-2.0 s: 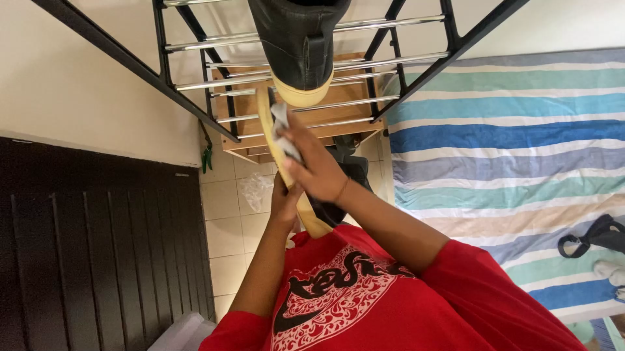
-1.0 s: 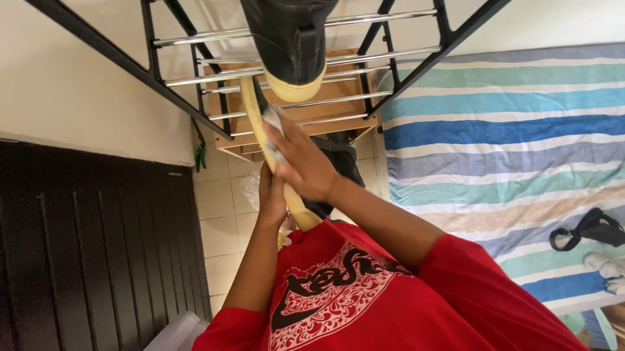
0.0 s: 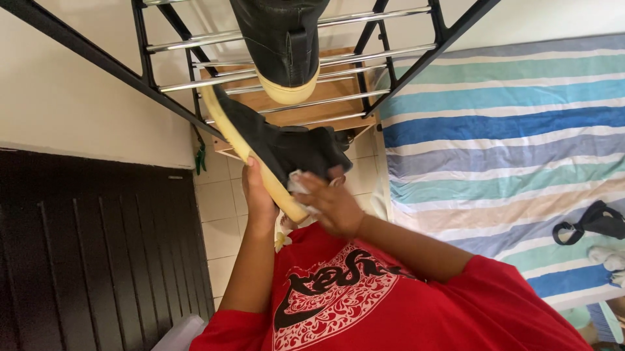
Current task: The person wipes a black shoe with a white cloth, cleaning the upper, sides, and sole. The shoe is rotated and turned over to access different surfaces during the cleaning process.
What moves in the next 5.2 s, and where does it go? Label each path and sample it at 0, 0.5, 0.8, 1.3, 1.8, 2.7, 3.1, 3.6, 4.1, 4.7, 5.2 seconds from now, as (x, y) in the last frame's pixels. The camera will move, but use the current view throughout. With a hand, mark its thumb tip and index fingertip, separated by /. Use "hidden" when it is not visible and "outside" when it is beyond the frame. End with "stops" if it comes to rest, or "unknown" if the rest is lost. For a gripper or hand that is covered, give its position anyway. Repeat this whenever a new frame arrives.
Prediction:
black high-top shoe with cream sole: (276, 154) (277, 150) (280, 154) (279, 151) (291, 159) (269, 155) (275, 158) (276, 156) (270, 154) (278, 157) (272, 156)
white wiping cloth: (302, 188) (319, 150) (332, 144) (320, 148) (278, 145) (288, 169) (300, 176) (305, 177) (283, 184) (281, 178) (284, 175)
left hand: (249, 156)/(262, 152) (254, 150)/(256, 144) (258, 156)/(260, 151) (264, 161)/(265, 157) (264, 170)/(264, 160) (249, 163)/(258, 152) (261, 166)/(269, 159) (263, 167)/(269, 159) (254, 160)/(269, 157) (262, 171)/(269, 164) (257, 168)/(257, 160)
right hand: (309, 210)/(294, 196) (323, 165)/(315, 148) (324, 152)/(324, 147) (326, 164)/(319, 150) (265, 204)/(259, 158) (304, 223)/(296, 223) (292, 154)/(274, 138) (304, 162)/(303, 152) (290, 213)/(295, 205) (281, 168)/(282, 159) (288, 217)/(278, 168)

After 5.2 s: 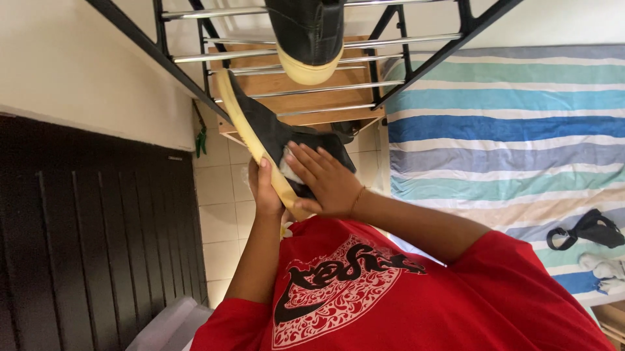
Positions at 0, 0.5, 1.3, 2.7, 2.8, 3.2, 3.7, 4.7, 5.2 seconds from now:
black high-top shoe with cream sole: (278, 144) (295, 157) (277, 144) (280, 145) (280, 146) (281, 148) (278, 147) (283, 143) (289, 145)
white wiping cloth: (291, 166) (272, 133) (315, 161) (315, 165) (331, 148) (335, 133) (300, 170) (324, 162) (339, 149)
left hand: (263, 156)/(262, 147) (280, 164)/(269, 150) (257, 150)/(260, 143) (256, 155)/(273, 149) (257, 152)/(271, 146) (263, 157)/(269, 152) (258, 161)/(264, 152) (259, 145)/(274, 144) (272, 139)/(292, 135)
right hand: (292, 209)/(285, 157) (271, 163)/(272, 116) (311, 192)/(311, 148) (317, 183)/(316, 167) (337, 155)/(335, 149) (338, 137)/(346, 143) (293, 224)/(290, 184) (317, 215)/(315, 179) (327, 197)/(329, 166)

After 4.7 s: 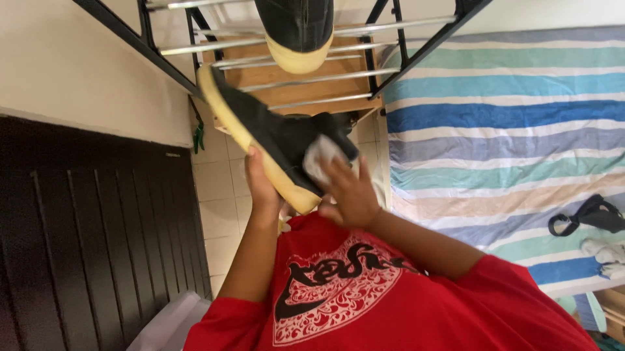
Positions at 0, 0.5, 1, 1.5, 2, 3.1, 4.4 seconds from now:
black high-top shoe with cream sole: (278, 139) (284, 142) (290, 143) (290, 143) (299, 144) (303, 147) (296, 141)
white wiping cloth: (321, 158) (336, 144) (342, 143) (331, 140) (316, 133) (290, 156) (341, 142)
left hand: (253, 142)/(269, 141) (266, 136)/(286, 130) (267, 142)/(280, 137) (273, 136)/(289, 138) (277, 140)/(288, 138) (278, 152)/(291, 147) (275, 146)/(278, 140)
right hand: (315, 212)/(313, 175) (326, 194)/(327, 162) (328, 192)/(331, 161) (312, 197)/(318, 157) (303, 198)/(301, 145) (289, 223)/(279, 175) (323, 189)/(327, 147)

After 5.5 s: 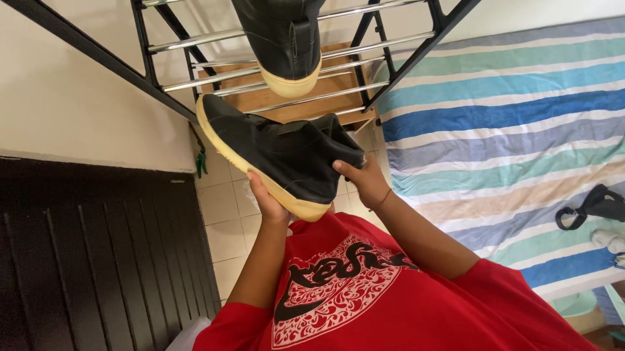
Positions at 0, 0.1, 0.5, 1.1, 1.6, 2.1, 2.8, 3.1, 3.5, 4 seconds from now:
black high-top shoe with cream sole: (283, 156) (279, 157) (318, 162) (312, 192) (300, 192) (296, 191) (299, 195) (298, 193) (301, 201) (306, 207)
white wiping cloth: (362, 162) (362, 160) (348, 127) (353, 97) (285, 140) (292, 154) (288, 183) (278, 172) (274, 156) (278, 157)
left hand: (251, 172)/(267, 149) (247, 173)/(265, 146) (282, 182)/(264, 189) (296, 169)/(289, 162) (272, 153)/(277, 156) (272, 147)/(277, 152) (270, 154)/(276, 161) (261, 155)/(273, 163) (253, 138)/(288, 138) (300, 186)/(299, 159)
right hand: (321, 158)/(337, 149) (327, 159)/(331, 139) (350, 153)/(351, 136) (346, 110)/(348, 100) (279, 188)/(272, 137) (298, 182)/(285, 150) (300, 188)/(290, 181) (287, 193)/(269, 177) (266, 208)/(253, 163) (294, 175)/(267, 156)

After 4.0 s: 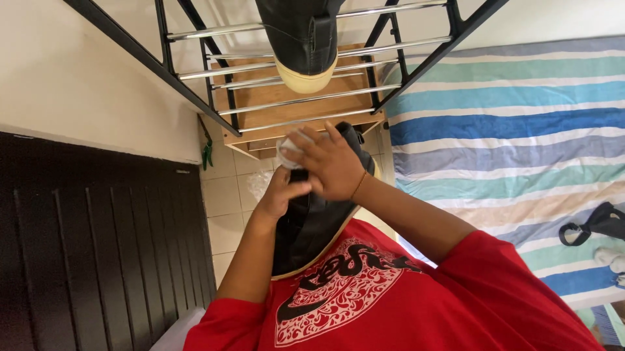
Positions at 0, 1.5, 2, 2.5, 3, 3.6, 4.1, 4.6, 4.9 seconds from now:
black high-top shoe with cream sole: (314, 205) (309, 195) (310, 171) (311, 169) (319, 170) (316, 173) (315, 178) (320, 182) (330, 186)
white wiping cloth: (291, 153) (338, 164) (320, 162) (308, 180) (314, 201) (347, 149) (332, 154) (339, 135) (355, 149)
left hand: (310, 183)/(310, 156) (300, 162)/(297, 158) (298, 132)/(294, 128) (299, 131)/(295, 128) (307, 140)/(303, 133) (305, 138)/(302, 132) (298, 146)/(299, 142) (304, 149)/(305, 143) (314, 152)/(315, 145)
right hand: (306, 172)/(280, 151) (337, 196)/(328, 177) (323, 184)/(310, 164) (315, 236)/(290, 207) (318, 232)/(300, 223) (348, 174)/(333, 159) (328, 183)/(318, 164) (348, 146)/(341, 145) (349, 148)/(354, 116)

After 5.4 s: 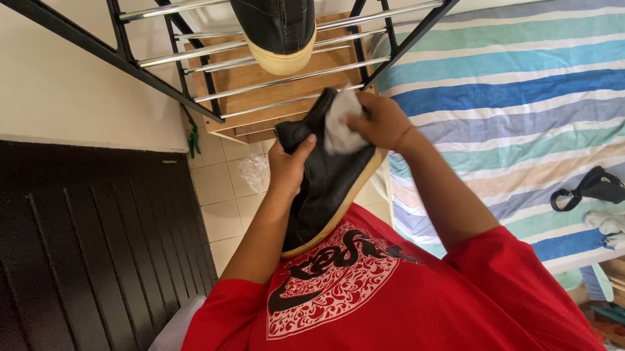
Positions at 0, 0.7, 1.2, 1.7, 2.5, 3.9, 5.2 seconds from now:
black high-top shoe with cream sole: (324, 175) (325, 182) (335, 180) (343, 174) (338, 177) (311, 169) (309, 163)
white wiping cloth: (345, 123) (342, 130) (347, 122) (351, 127) (362, 122) (315, 164) (317, 159)
left hand: (314, 138)/(305, 134) (317, 142)/(310, 139) (323, 143)/(314, 140) (331, 133)/(324, 131) (331, 138)/(326, 134) (293, 127)/(289, 123) (293, 120)/(292, 120)
right hand: (343, 121)/(352, 110) (333, 135)/(343, 91) (352, 128)/(365, 105) (356, 154)/(357, 137) (353, 173)/(350, 127) (330, 208)/(319, 172) (327, 183)/(317, 147)

